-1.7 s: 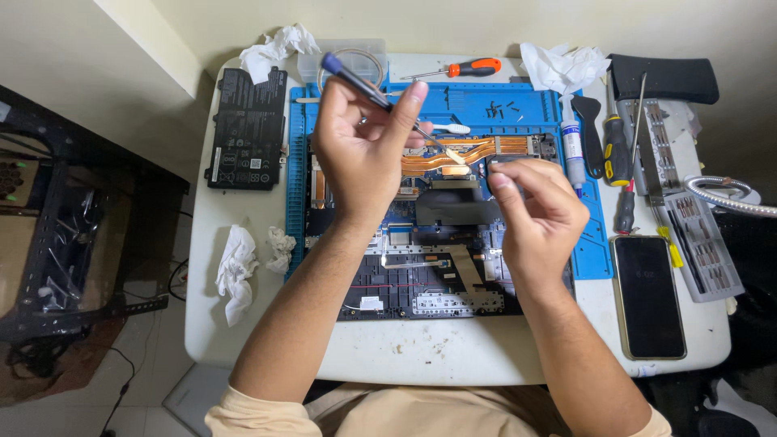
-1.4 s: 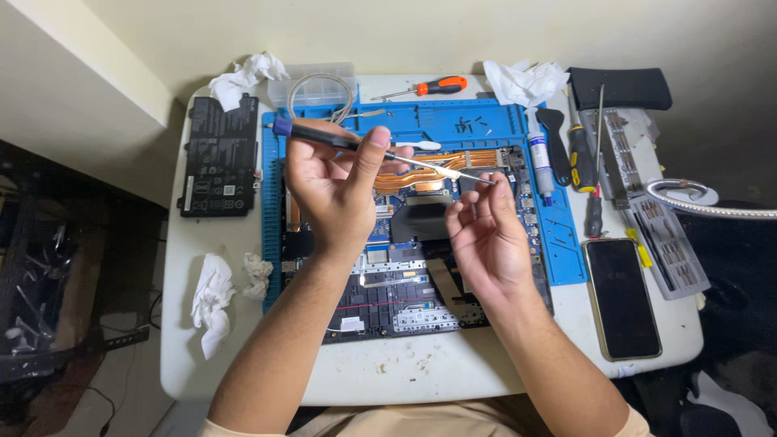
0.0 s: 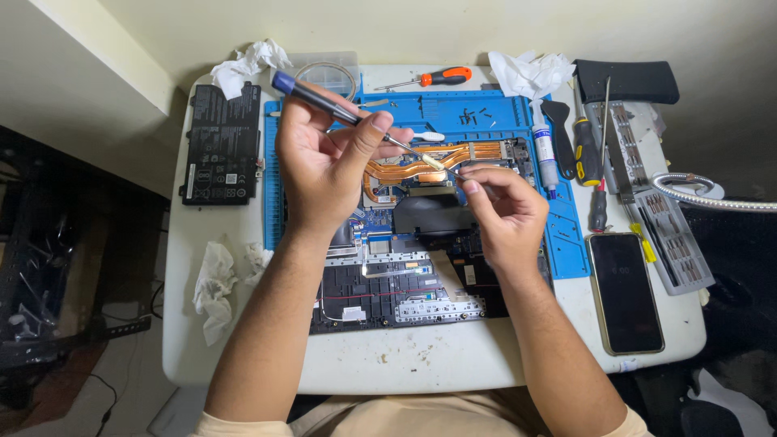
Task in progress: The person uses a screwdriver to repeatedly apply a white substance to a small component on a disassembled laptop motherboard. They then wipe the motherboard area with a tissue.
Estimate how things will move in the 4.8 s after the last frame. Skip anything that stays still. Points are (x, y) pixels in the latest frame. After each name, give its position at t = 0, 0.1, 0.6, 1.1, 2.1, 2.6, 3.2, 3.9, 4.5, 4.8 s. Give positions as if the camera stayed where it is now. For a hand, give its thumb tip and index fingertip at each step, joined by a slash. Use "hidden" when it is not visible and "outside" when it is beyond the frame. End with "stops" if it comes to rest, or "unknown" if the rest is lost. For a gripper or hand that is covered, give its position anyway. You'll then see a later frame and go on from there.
black precision screwdriver with blue cap: (364, 124) (361, 124) (403, 132) (399, 130) (244, 92) (257, 103) (259, 107) (260, 108) (212, 107) (218, 109)
left hand: (387, 120)/(359, 112) (381, 116)/(352, 112) (426, 142)/(398, 137) (422, 138)/(401, 130) (266, 92)/(239, 90) (278, 102)/(252, 95) (280, 105)/(255, 104) (279, 107)/(254, 105) (231, 102)/(214, 105) (237, 105)/(220, 107)
right hand: (469, 181)/(470, 179) (452, 183)/(453, 180) (406, 191)/(397, 183) (408, 177)/(405, 176) (294, 171)/(292, 165) (295, 174)/(289, 166) (300, 165)/(291, 163) (302, 166)/(292, 165) (300, 166)/(300, 160) (307, 164)/(310, 161)

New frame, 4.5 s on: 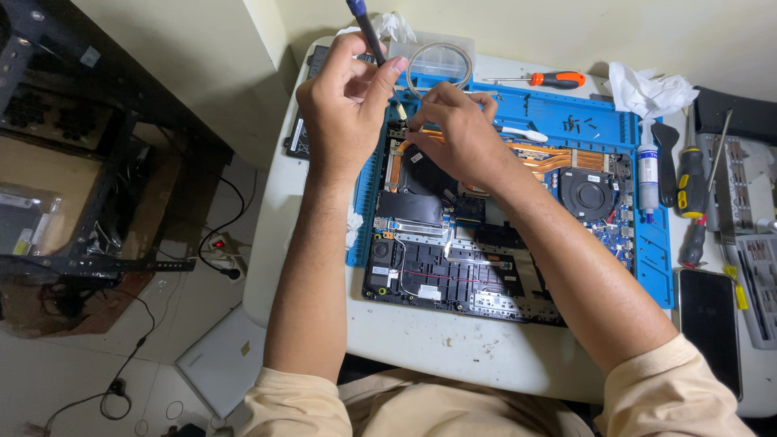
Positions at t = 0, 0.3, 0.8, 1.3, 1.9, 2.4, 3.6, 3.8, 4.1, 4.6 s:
black precision screwdriver with blue cap: (380, 61) (386, 63) (386, 66) (415, 87) (389, 65) (397, 69) (408, 77) (413, 84) (410, 81) (418, 86)
left hand: (400, 58)/(381, 59) (406, 62)/(387, 62) (407, 67)/(392, 62) (430, 96)/(421, 80) (398, 65)/(392, 51) (412, 74)/(407, 48) (410, 82)/(423, 71) (398, 92)/(423, 78) (412, 86)/(403, 88) (411, 91)/(414, 84)
right hand: (409, 139)/(411, 132) (414, 138)/(418, 135) (412, 143)/(420, 133) (415, 143)/(411, 131) (398, 142)/(398, 137) (398, 145)/(401, 140) (443, 55)/(424, 35) (415, 66)/(415, 16) (387, 78)/(413, 36) (405, 66)/(406, 12)

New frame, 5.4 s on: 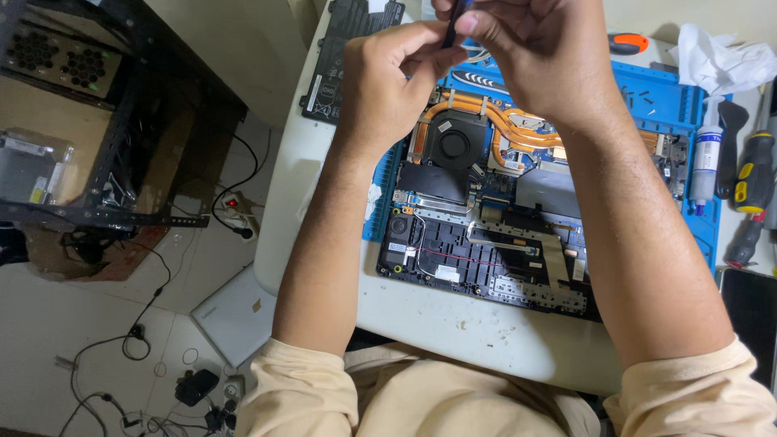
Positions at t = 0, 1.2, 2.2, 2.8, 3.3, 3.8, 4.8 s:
black precision screwdriver with blue cap: (447, 42) (666, 418) (627, 347) (629, 355) stops
large crumpled white tissue: (722, 63) (722, 63) (741, 68) (765, 81) (589, 318) (531, 338) (572, 295)
left hand: (467, 53)/(462, 39) (310, 207)/(302, 177) (689, 62)/(739, 46) (729, 88)/(739, 89) (555, 291)/(561, 287) (495, 270)/(519, 282) (564, 292)/(574, 297)
right hand: (458, 21)/(456, 6) (627, 382)/(611, 351) (583, 378)/(565, 366) (651, 389)/(674, 362) (639, 320)/(645, 312) (593, 362)/(582, 365) (724, 393)/(682, 411)

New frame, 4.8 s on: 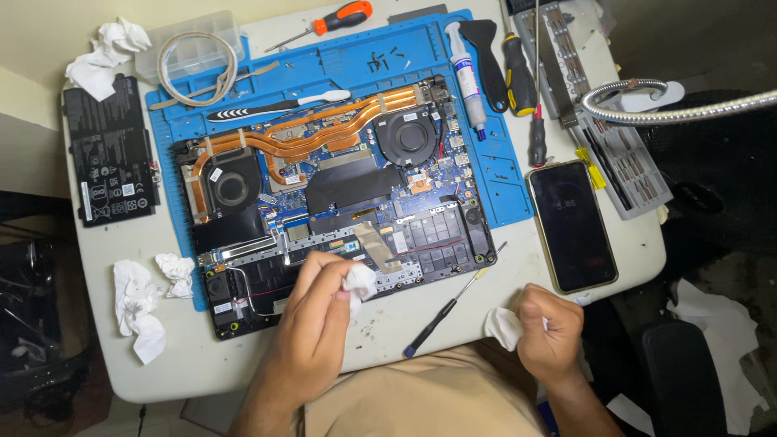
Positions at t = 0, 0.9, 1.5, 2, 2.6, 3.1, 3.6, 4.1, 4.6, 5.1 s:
large crumpled white tissue: (358, 283) (486, 208) (484, 209) (468, 199) (425, 123) (416, 128) (381, 108) (385, 118) (388, 133) (381, 90)
small piece of white tissue: (504, 327) (495, 292) stops
left hand: (335, 289)/(359, 284) (468, 233)/(489, 218) (468, 222)/(482, 216) (445, 223)/(475, 201) (401, 146)/(429, 131) (380, 155)/(428, 130) (356, 136)/(392, 121) (360, 140)/(394, 136) (362, 152)/(397, 148) (355, 109)/(387, 111)
right hand: (528, 303)/(523, 328) (478, 262)/(485, 245) stops

